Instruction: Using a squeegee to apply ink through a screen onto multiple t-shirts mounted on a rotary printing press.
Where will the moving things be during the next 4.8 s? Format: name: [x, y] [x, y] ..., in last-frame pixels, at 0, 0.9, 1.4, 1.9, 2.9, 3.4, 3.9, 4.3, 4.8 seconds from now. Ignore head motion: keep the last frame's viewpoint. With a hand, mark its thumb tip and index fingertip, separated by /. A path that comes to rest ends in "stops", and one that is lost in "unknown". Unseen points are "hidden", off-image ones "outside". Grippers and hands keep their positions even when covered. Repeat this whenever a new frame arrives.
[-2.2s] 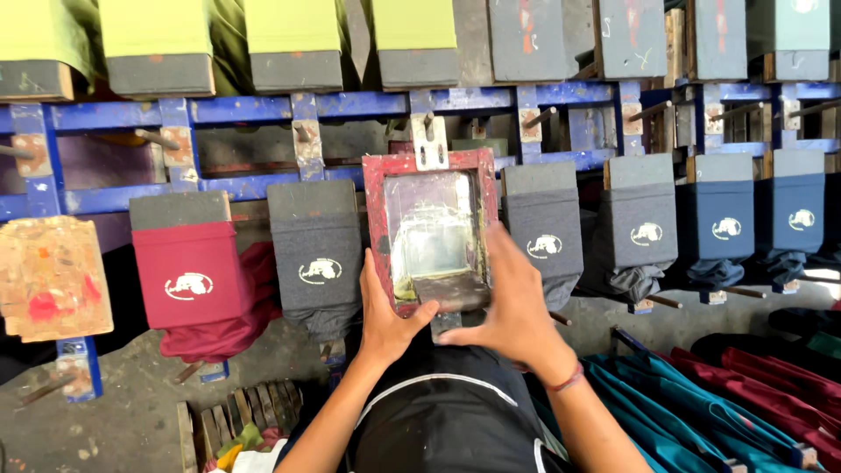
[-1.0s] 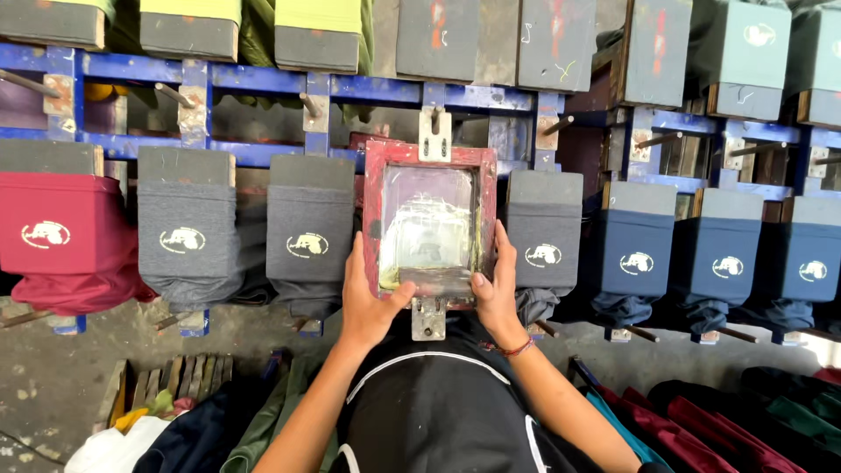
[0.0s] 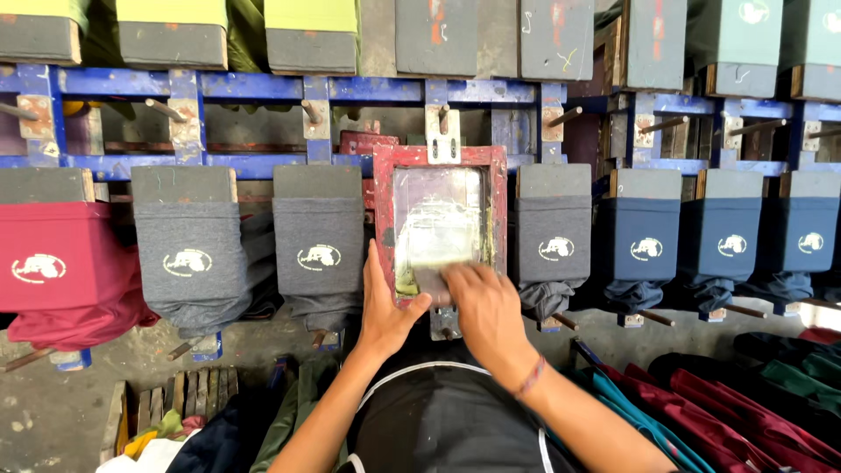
red screen printing frame: [440, 227] [439, 225] [575, 231] [581, 223] [571, 222] [680, 232] stops
small dark squeegee: [447, 284] [449, 284] [582, 276] [585, 275] [584, 278] [686, 270] [685, 274] [673, 271] [677, 277]
left hand: [433, 297]/[369, 238] [439, 308]/[368, 242] [595, 277]/[501, 228] [578, 287]/[500, 237] [580, 295]/[498, 233] [724, 278]/[608, 231] [698, 282]/[607, 241] [692, 283]/[602, 241] [700, 293]/[603, 242]
right hand: [457, 281]/[446, 272] [480, 301]/[512, 221] [624, 262]/[626, 219] [630, 279]/[644, 218] [619, 291]/[638, 222] [732, 263]/[721, 228] [737, 269]/[725, 217] [678, 280]/[681, 259] [682, 305]/[691, 261]

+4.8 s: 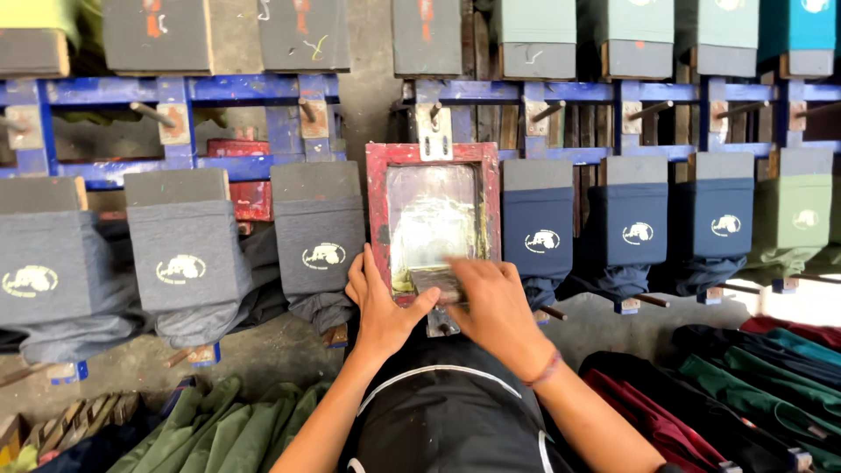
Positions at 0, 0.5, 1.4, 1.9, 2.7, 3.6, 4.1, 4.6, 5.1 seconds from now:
red screen printing frame: [434, 225] [463, 227] [565, 217] [564, 222] [597, 219] [672, 216] [669, 208] [680, 211] [680, 210]
small dark squeegee: [445, 282] [473, 294] [572, 271] [558, 236] [610, 281] [681, 265] [681, 260] [696, 260] [665, 255]
left hand: [441, 301]/[366, 248] [462, 302]/[385, 245] [573, 271]/[493, 237] [569, 279]/[489, 237] [610, 276]/[521, 230] [694, 260]/[602, 223] [695, 258]/[601, 220] [700, 254]/[602, 224] [700, 268]/[601, 223]
right hand: [445, 314]/[450, 265] [518, 299]/[533, 220] [607, 272]/[615, 214] [565, 244]/[558, 245] [667, 276]/[652, 210] [717, 261]/[710, 208] [725, 257]/[708, 205] [728, 265]/[730, 206] [672, 254]/[660, 250]

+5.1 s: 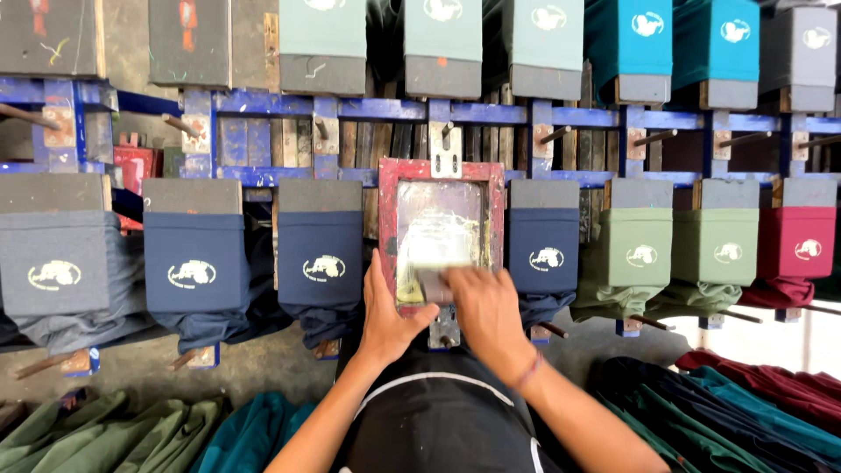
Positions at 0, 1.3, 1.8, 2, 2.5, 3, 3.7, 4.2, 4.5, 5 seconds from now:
red screen printing frame: [442, 238] [568, 231] [569, 235] [569, 239] [569, 235] [579, 232] [681, 243] [686, 244] [676, 235] [690, 234]
small dark squeegee: [449, 285] [577, 279] [579, 288] [584, 290] [559, 294] [586, 289] [693, 286] [694, 294] [683, 281] [657, 251]
left hand: [438, 304]/[374, 246] [584, 278]/[499, 237] [582, 291]/[494, 246] [575, 287]/[493, 245] [580, 300]/[496, 241] [591, 305]/[505, 246] [732, 281]/[621, 249] [725, 290]/[618, 248] [699, 276]/[606, 238] [704, 294]/[610, 244]
right hand: [456, 284]/[446, 280] [605, 271]/[614, 226] [615, 287]/[616, 232] [577, 315]/[604, 239] [574, 297]/[559, 289] [627, 302]/[629, 233] [724, 274]/[708, 241] [729, 286]/[717, 236] [724, 272]/[719, 223] [673, 259]/[657, 257]

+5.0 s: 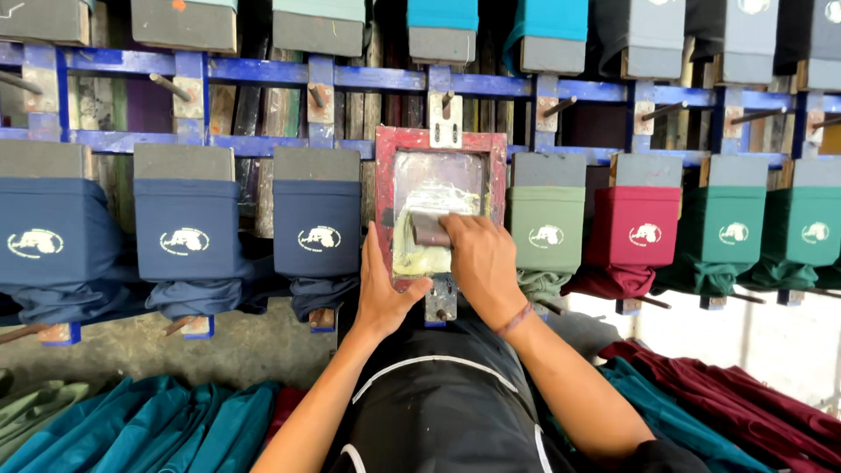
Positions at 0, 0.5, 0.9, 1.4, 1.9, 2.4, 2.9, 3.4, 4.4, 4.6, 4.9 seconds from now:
red screen printing frame: [440, 209] [438, 212] [519, 226] [568, 210] [564, 214] [565, 212] [563, 211] [662, 225] [679, 210] [683, 209] [677, 212]
small dark squeegee: [443, 230] [449, 271] [525, 283] [571, 263] [573, 271] [556, 228] [581, 266] [675, 272] [670, 254] [669, 241] [686, 264]
left hand: [432, 278]/[369, 221] [430, 274]/[367, 219] [519, 283]/[438, 230] [581, 261]/[496, 220] [579, 275]/[493, 227] [568, 270]/[488, 223] [573, 281]/[490, 221] [694, 276]/[585, 226] [697, 271]/[599, 221] stops
right hand: [458, 239]/[443, 236] [466, 289]/[506, 217] [564, 279]/[579, 229] [607, 259]/[616, 209] [608, 273]/[616, 215] [571, 242]/[560, 239] [589, 299]/[619, 213] [714, 264]/[701, 226] [679, 259]/[672, 252] [684, 250]/[668, 247] [687, 295]/[698, 239]

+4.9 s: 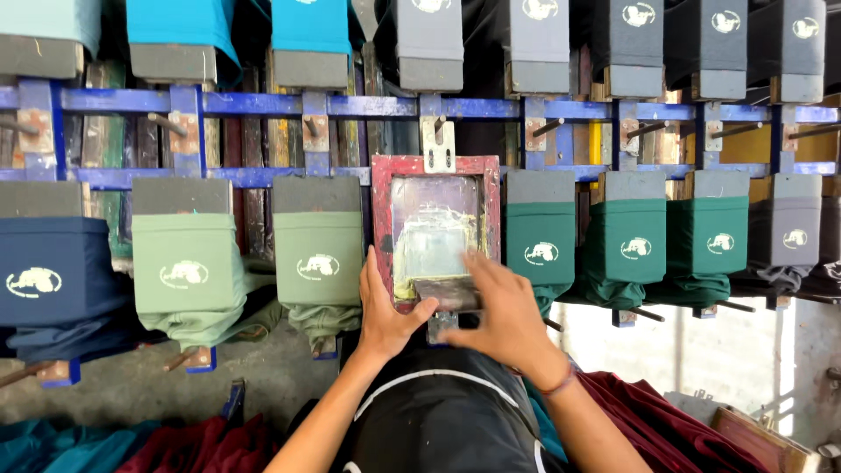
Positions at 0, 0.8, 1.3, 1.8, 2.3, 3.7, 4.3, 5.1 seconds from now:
red screen printing frame: [436, 235] [560, 225] [563, 229] [562, 224] [559, 224] [560, 227] [559, 228] [575, 222]
small dark squeegee: [449, 292] [570, 269] [576, 282] [563, 258] [582, 247] [563, 286] [559, 241] [589, 280]
left hand: [439, 306]/[369, 244] [588, 268]/[493, 230] [584, 284]/[495, 238] [566, 276]/[489, 235] [552, 273]/[489, 236] [527, 268]/[489, 236] [544, 278]/[487, 239] [595, 302]/[501, 239]
right hand: [452, 326]/[460, 264] [602, 261]/[608, 224] [607, 284]/[609, 225] [577, 261]/[567, 260] [590, 272]/[594, 261] [582, 279]/[560, 275] [579, 254]/[556, 249] [626, 293]/[628, 222]

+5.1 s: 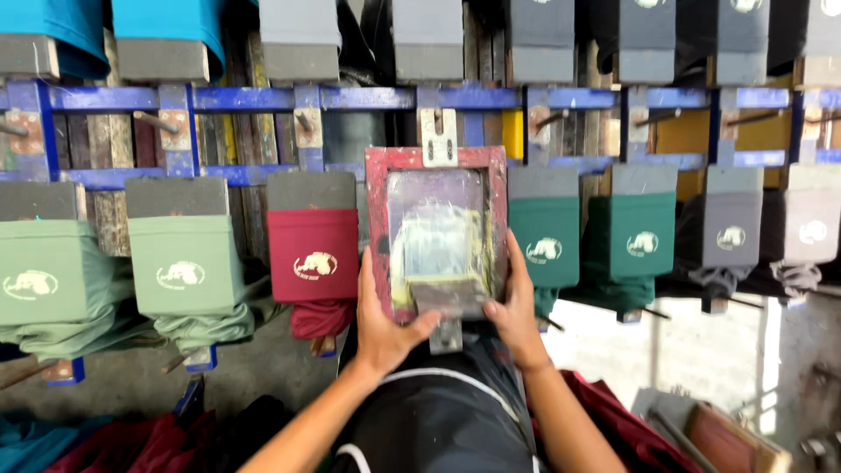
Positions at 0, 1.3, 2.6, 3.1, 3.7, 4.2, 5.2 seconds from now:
red screen printing frame: [436, 235] [559, 229] [670, 233] [673, 229] [683, 226] [670, 230] [781, 222]
small dark squeegee: [448, 298] [560, 273] [680, 273] [685, 279] [662, 256] [683, 280] [782, 271]
left hand: [439, 326]/[362, 253] [569, 300]/[484, 242] [720, 276]/[605, 236] [704, 289]/[604, 238] [703, 297]/[601, 238] [692, 300]/[600, 240] [805, 279]/[706, 233]
right hand: [483, 314]/[510, 233] [575, 275]/[563, 265] [715, 259]/[706, 227] [728, 282]/[713, 225] [678, 265]/[664, 259] [713, 301]/[722, 226] [830, 273]/[813, 216]

